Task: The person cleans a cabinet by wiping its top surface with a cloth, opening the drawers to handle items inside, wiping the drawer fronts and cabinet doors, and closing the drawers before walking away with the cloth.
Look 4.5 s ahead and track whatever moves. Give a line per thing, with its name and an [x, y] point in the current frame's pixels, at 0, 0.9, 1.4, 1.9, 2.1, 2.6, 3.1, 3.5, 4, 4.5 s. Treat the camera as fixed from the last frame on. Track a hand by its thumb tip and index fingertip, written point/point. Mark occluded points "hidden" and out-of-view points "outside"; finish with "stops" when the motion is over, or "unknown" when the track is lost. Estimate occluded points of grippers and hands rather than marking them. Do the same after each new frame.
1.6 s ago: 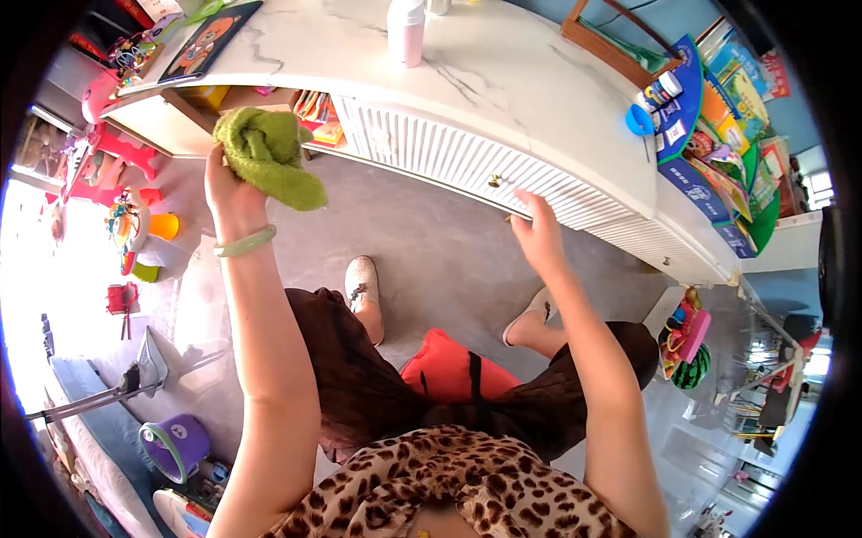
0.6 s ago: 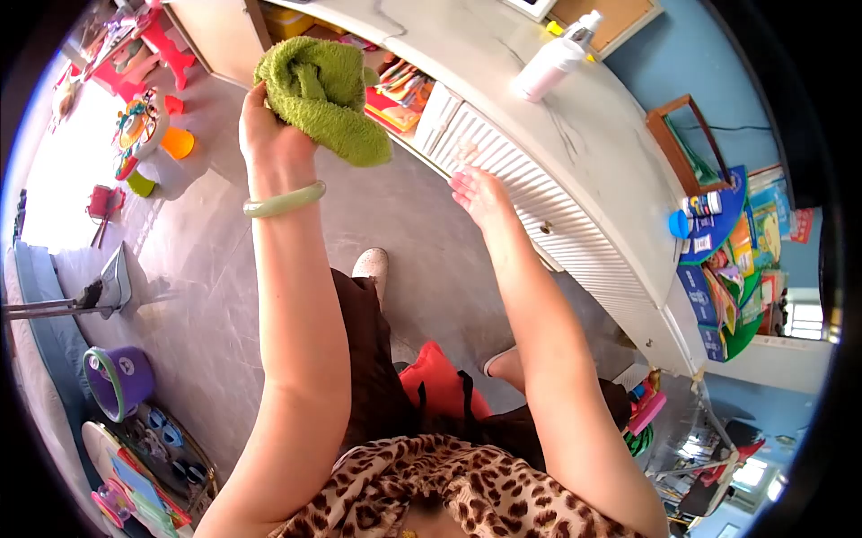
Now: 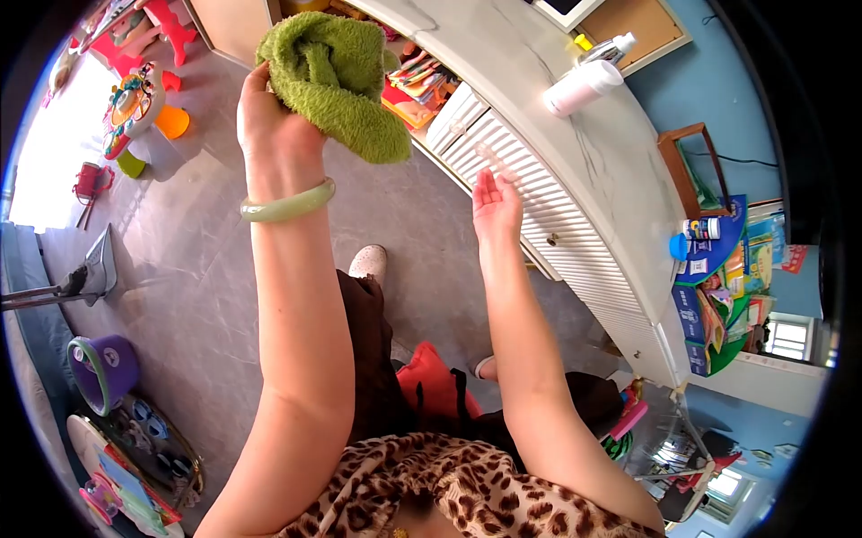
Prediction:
green cloth: [334, 81] [327, 85] [379, 105] [410, 117] [505, 196] [512, 345] [557, 221] [504, 215] [519, 217] [517, 219]
translucent child safety latch strap: [496, 163] [465, 132] [469, 138] stops
left hand: [274, 63]/[297, 35] [262, 68]/[284, 39] [315, 75]/[342, 53] [372, 72]/[402, 59] [500, 143]/[506, 138] [536, 294]/[532, 270] [459, 100]/[469, 92] [450, 87]/[463, 80] [435, 95]/[447, 90] [440, 88]/[454, 81]
right hand: [499, 180]/[498, 174] [462, 166]/[465, 129] [474, 175]/[465, 135] [455, 231]/[464, 195] [539, 285]/[536, 243] [534, 336]/[528, 322] [573, 219]/[574, 216] [522, 208]/[520, 203] [542, 208]/[537, 201] [536, 210]/[531, 203]

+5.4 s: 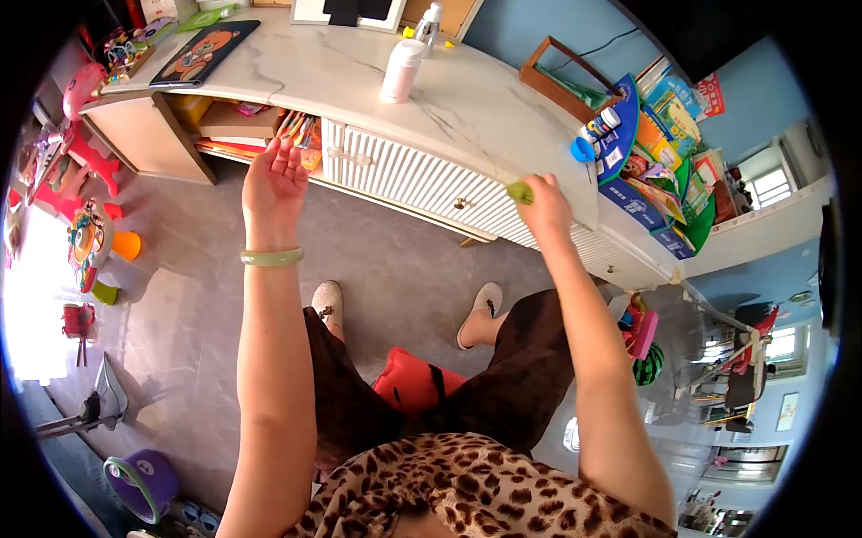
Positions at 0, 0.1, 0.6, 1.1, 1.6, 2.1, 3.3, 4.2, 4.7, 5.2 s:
green cloth: [520, 192] [515, 183] [478, 152] [627, 322] [657, 410] [596, 393] [592, 454] [716, 494] [711, 500] [708, 502]
left hand: [272, 146]/[278, 138] [266, 146]/[272, 137] [296, 134]/[303, 127] [405, 170]/[410, 167] [564, 356]/[572, 342] [545, 395]/[555, 380] [581, 403]/[572, 398] [689, 348]/[682, 348] [745, 352]/[741, 351] [742, 401]/[740, 400]
right hand: [516, 193]/[519, 180] [508, 182]/[513, 168] [493, 158]/[490, 147] [635, 319]/[641, 310] [670, 414]/[672, 395] [609, 392]/[597, 385] [596, 452]/[589, 448] [717, 499]/[715, 493] [698, 504]/[694, 503] [711, 497]/[709, 496]

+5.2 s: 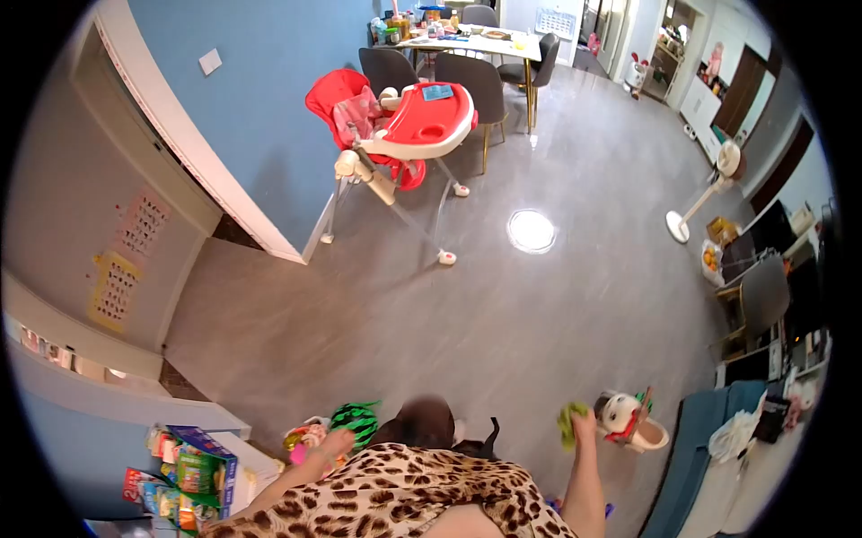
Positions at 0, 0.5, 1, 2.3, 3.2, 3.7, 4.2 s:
green cloth: [571, 425] [592, 322] hidden [668, 150] [669, 113] [668, 101] [672, 96]
left hand: [353, 437]/[352, 441] [409, 314]/[407, 317] [488, 180]/[486, 183] [588, 105]/[585, 108] [612, 71]/[612, 73] [623, 78]/[621, 79] [621, 64]/[620, 67]
right hand: [569, 412]/[569, 405] [592, 322]/[593, 319] [626, 251]/[626, 259] [662, 143]/[660, 147] [681, 129]/[681, 133] [668, 99]/[670, 102] [673, 94]/[674, 98]

